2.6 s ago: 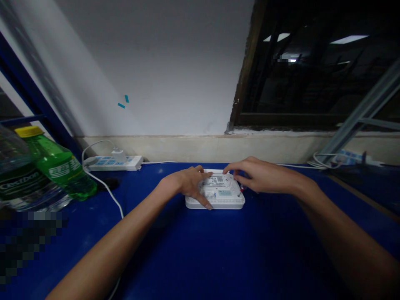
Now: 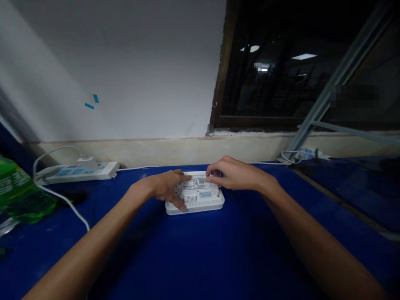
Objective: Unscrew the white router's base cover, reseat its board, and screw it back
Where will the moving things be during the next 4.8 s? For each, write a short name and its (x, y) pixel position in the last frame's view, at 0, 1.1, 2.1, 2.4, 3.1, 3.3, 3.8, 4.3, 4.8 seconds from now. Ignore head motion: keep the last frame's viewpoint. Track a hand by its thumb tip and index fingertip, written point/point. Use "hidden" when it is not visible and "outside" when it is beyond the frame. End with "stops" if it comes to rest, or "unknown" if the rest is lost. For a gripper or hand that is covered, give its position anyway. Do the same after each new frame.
left hand: (185, 212)/(192, 177) (185, 210)/(192, 177) (186, 211)/(193, 178) (186, 211)/(192, 177) (187, 212)/(192, 178) (186, 213)/(193, 178) (186, 212)/(192, 177) (195, 210)/(202, 179) (191, 212)/(200, 180)
right hand: (210, 180)/(208, 180) (212, 182)/(210, 184) (216, 184)/(206, 177) (219, 184)/(205, 178) (214, 187)/(206, 176) (219, 192)/(203, 178) (222, 183)/(204, 170) (223, 184)/(206, 172) (210, 180)/(213, 187)

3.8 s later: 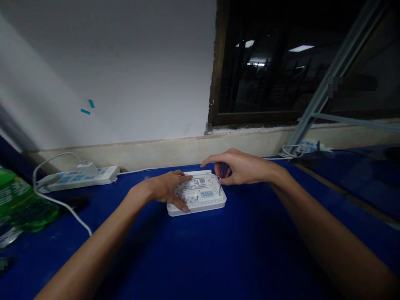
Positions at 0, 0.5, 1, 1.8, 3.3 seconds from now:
small screwdriver with translucent purple handle: (222, 177) (223, 178) (222, 186) (223, 181) (224, 178)
left hand: (188, 213)/(192, 177) (196, 211)/(202, 179) (193, 213)/(201, 179) stops
right hand: (222, 181)/(203, 169) (223, 183)/(205, 171) (210, 179)/(214, 186) (214, 178)/(204, 166) (219, 181)/(207, 164)

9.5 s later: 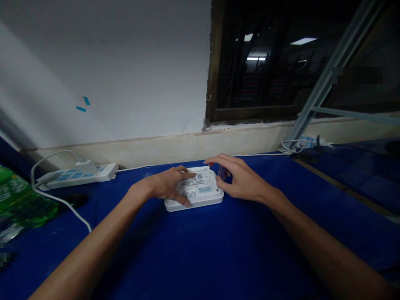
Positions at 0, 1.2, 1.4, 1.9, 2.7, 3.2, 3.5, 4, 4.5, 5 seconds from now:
small screwdriver with translucent purple handle: (221, 176) (227, 166) (230, 161) (240, 153) (250, 156) (243, 157) (234, 159) (221, 174) (214, 185) (217, 184)
tiny dark screw: hidden hidden (220, 180) (224, 170) (232, 185) (232, 189) (232, 189) hidden hidden hidden
left hand: (189, 206)/(197, 175) (190, 206)/(198, 175) (192, 206)/(199, 174) (226, 176)/(224, 180) (229, 184)/(234, 186) (200, 173)/(205, 172) (183, 187)/(194, 180) (197, 221)/(197, 178) (198, 217)/(200, 178) (199, 217)/(200, 178)
right hand: (216, 176)/(204, 165) (223, 176)/(221, 149) (225, 170)/(228, 144) (231, 161)/(241, 139) (247, 163)/(247, 143) (238, 164)/(240, 143) (227, 165)/(233, 143) (214, 182)/(218, 156) (199, 182)/(204, 184) (206, 180)/(193, 167)

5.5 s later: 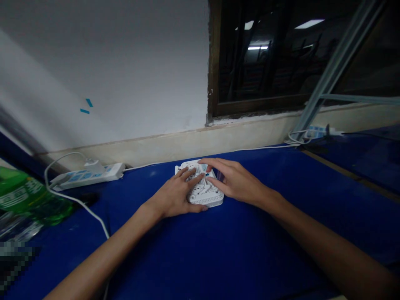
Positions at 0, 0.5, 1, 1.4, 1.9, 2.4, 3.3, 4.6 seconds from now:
left hand: (207, 211)/(205, 174) (206, 213)/(205, 174) (206, 213)/(204, 174) (206, 212)/(204, 174) (207, 213)/(204, 173) (192, 195)/(203, 176) stops

